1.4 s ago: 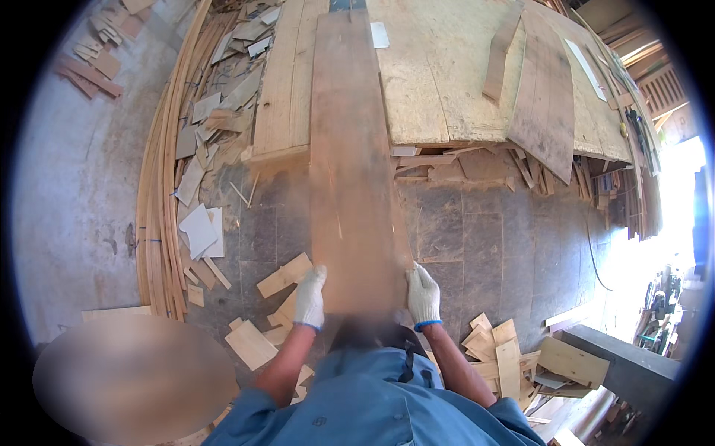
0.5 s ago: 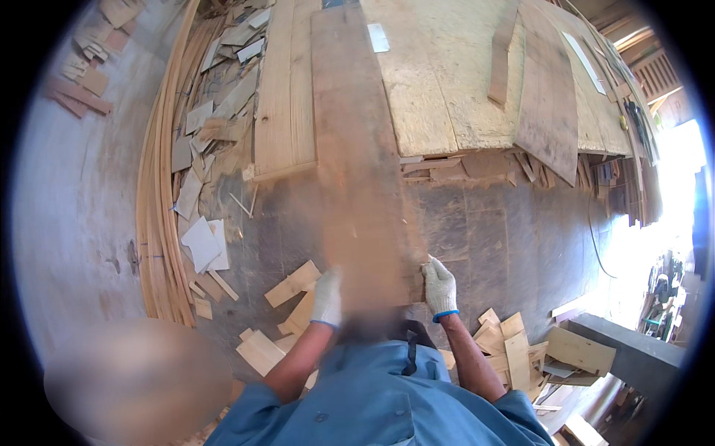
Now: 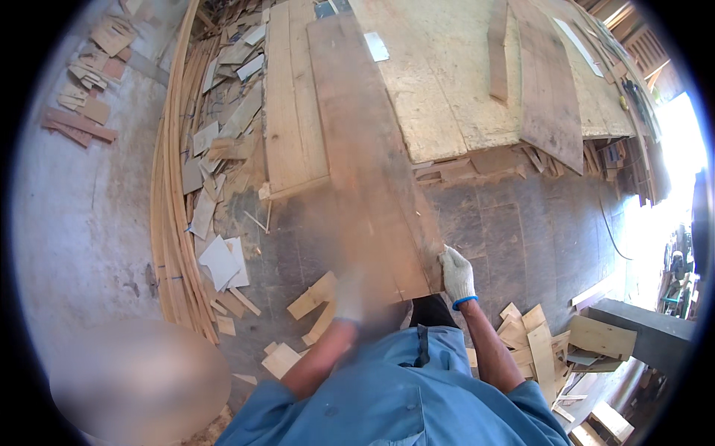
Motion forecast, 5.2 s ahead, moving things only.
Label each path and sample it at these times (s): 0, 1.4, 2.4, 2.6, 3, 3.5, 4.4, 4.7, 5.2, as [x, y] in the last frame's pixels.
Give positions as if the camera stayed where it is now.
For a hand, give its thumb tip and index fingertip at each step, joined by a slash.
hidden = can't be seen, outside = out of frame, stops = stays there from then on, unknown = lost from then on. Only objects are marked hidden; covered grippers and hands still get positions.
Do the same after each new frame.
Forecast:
long reddish-brown plywood sheet: [364, 151] [355, 111] [351, 90] [350, 87] [349, 82] [350, 87] [348, 79] [345, 64] [347, 66]
left hand: [365, 270]/[367, 267] [350, 218]/[355, 218] [344, 186]/[353, 190] [346, 180]/[358, 186] [345, 169]/[351, 178] [345, 168]/[348, 178] [334, 154]/[343, 166] [333, 130]/[341, 142] [333, 142]/[339, 152]
right hand: [444, 256]/[442, 248] [431, 202]/[429, 198] [428, 177]/[425, 177] [428, 171]/[426, 172] [427, 162]/[425, 162] [426, 161]/[425, 163] [417, 129]/[415, 138] [410, 113]/[411, 120] [410, 115]/[409, 122]

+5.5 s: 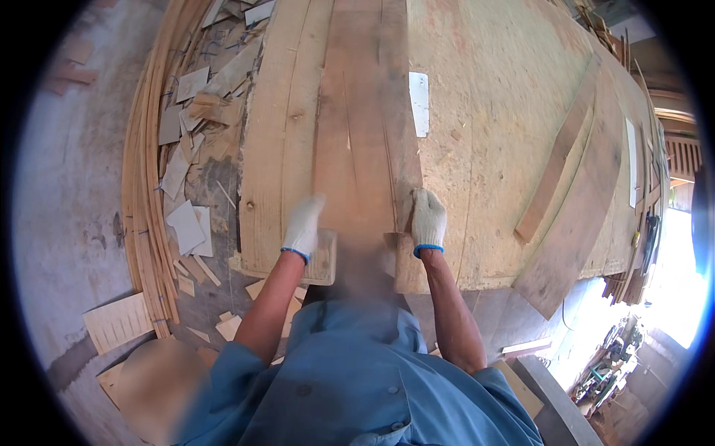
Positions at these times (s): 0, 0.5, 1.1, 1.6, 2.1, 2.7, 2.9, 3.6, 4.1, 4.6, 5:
long reddish-brown plywood sheet: [364, 95] [363, 90] [366, 54] [329, 91] [313, 178] [323, 253] [337, 274] [352, 302] [349, 293] stops
narrow brown plywood strip: hidden hidden [409, 63] [576, 139] [580, 212] stops
left hand: [317, 198]/[322, 199] [317, 179]/[326, 184] [321, 147]/[327, 148] [286, 204]/[295, 198] [299, 307]/[309, 298] [312, 320]/[318, 310] [327, 335]/[332, 329] [333, 352]/[340, 349] [333, 354]/[335, 344] [327, 358]/[333, 353] [326, 352]/[329, 340]
right hand: [418, 194]/[414, 195] [414, 183]/[414, 186] [424, 151]/[422, 160] [561, 238]/[552, 234] [370, 310]/[368, 300] [365, 376]/[368, 372] [375, 389]/[374, 385] [379, 395]/[380, 392] [374, 396]/[374, 392] [368, 394]/[369, 387] [364, 392]/[365, 385]

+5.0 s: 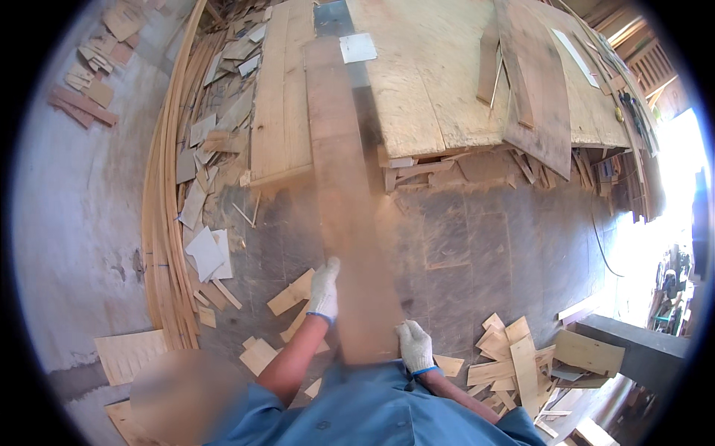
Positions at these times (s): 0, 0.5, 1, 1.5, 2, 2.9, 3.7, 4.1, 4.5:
long reddish-brown plywood sheet: [344, 182] [340, 171] [340, 157] [339, 140] [336, 131] [334, 113] [331, 99] [330, 91] [329, 89]
left hand: [337, 258]/[342, 260] [330, 244]/[338, 252] [332, 218]/[336, 224] [325, 193]/[333, 208] [326, 179]/[332, 198] [327, 157]/[324, 170] [329, 121]/[321, 119] [325, 106]/[321, 109] [322, 103]/[317, 102]
right hand: [399, 331]/[400, 325] [401, 313]/[399, 312] [398, 288]/[398, 288] [393, 263]/[392, 263] [392, 246]/[391, 247] [387, 222]/[387, 224] [378, 212]/[379, 217] [374, 193]/[374, 198] [374, 182]/[373, 188]

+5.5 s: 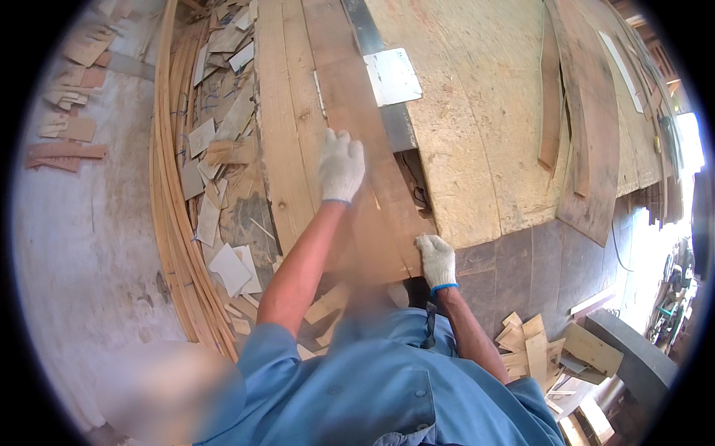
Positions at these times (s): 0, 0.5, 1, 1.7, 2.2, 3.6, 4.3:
long reddish-brown plywood sheet: [359, 123] [355, 113] [352, 106] [353, 98] [348, 88] [347, 76] [339, 72]
left hand: [353, 143]/[346, 140] [347, 127]/[341, 127] [346, 121]/[340, 122] [344, 104]/[337, 108] [339, 95]/[335, 97] [333, 72]/[329, 74] [324, 122]/[319, 113]
right hand: [421, 242]/[418, 244] [417, 225]/[416, 232] [417, 217]/[418, 224] [415, 207]/[412, 206] [411, 190]/[409, 194] [406, 155]/[407, 170] [398, 164]/[399, 166]

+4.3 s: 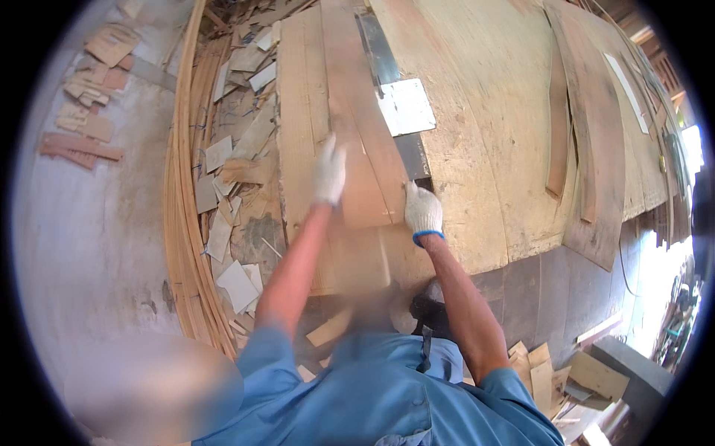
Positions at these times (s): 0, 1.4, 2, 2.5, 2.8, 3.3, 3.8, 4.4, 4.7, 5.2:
long reddish-brown plywood sheet: [355, 100] [437, 292] [433, 296] [429, 290] [427, 286] [422, 278] [418, 266] [419, 251] [417, 233] [416, 201]
left hand: [340, 149]/[335, 140] [434, 367]/[436, 360] [422, 355]/[425, 345] [416, 347]/[420, 340] [415, 344]/[419, 337] [408, 348]/[415, 338] [420, 390]/[422, 383] [419, 366]/[425, 363] [422, 356]/[427, 354] [415, 327]/[421, 323]
right hand: [409, 192]/[410, 194] [480, 409]/[479, 405] [476, 407]/[474, 404] [473, 403]/[471, 400] [471, 398]/[469, 396] [468, 381]/[466, 379] [467, 371]/[464, 372] [468, 344]/[465, 339] [468, 334]/[466, 331] [466, 305]/[463, 304]

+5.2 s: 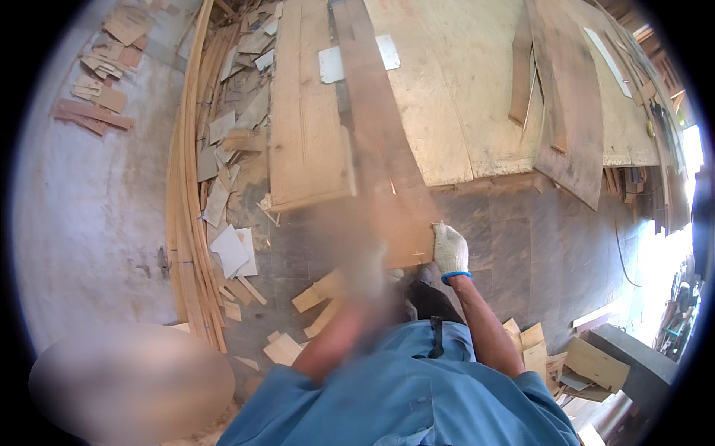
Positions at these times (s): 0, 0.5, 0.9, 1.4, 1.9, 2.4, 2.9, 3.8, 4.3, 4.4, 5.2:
long reddish-brown plywood sheet: [381, 120] [372, 103] [372, 96] [371, 101] [376, 116] [382, 146] [378, 125] [371, 104] [371, 94] [370, 95] [367, 83]
left hand: [381, 243]/[389, 246] [378, 223]/[388, 226] [383, 214]/[388, 216] [377, 224]/[386, 232] [384, 247]/[391, 251] [389, 277]/[394, 278] [383, 252]/[391, 256] [375, 224]/[381, 228] [383, 217]/[384, 217] [381, 215]/[382, 216] [364, 168]/[377, 175]
right hand: [436, 228]/[435, 232] [437, 210]/[436, 212] [433, 196]/[435, 201] [431, 204]/[430, 207] [434, 225]/[435, 232] [438, 262]/[438, 261] [433, 237]/[433, 236] [426, 205]/[425, 208] [426, 189]/[428, 195] [427, 190]/[428, 195] [424, 164]/[423, 165]

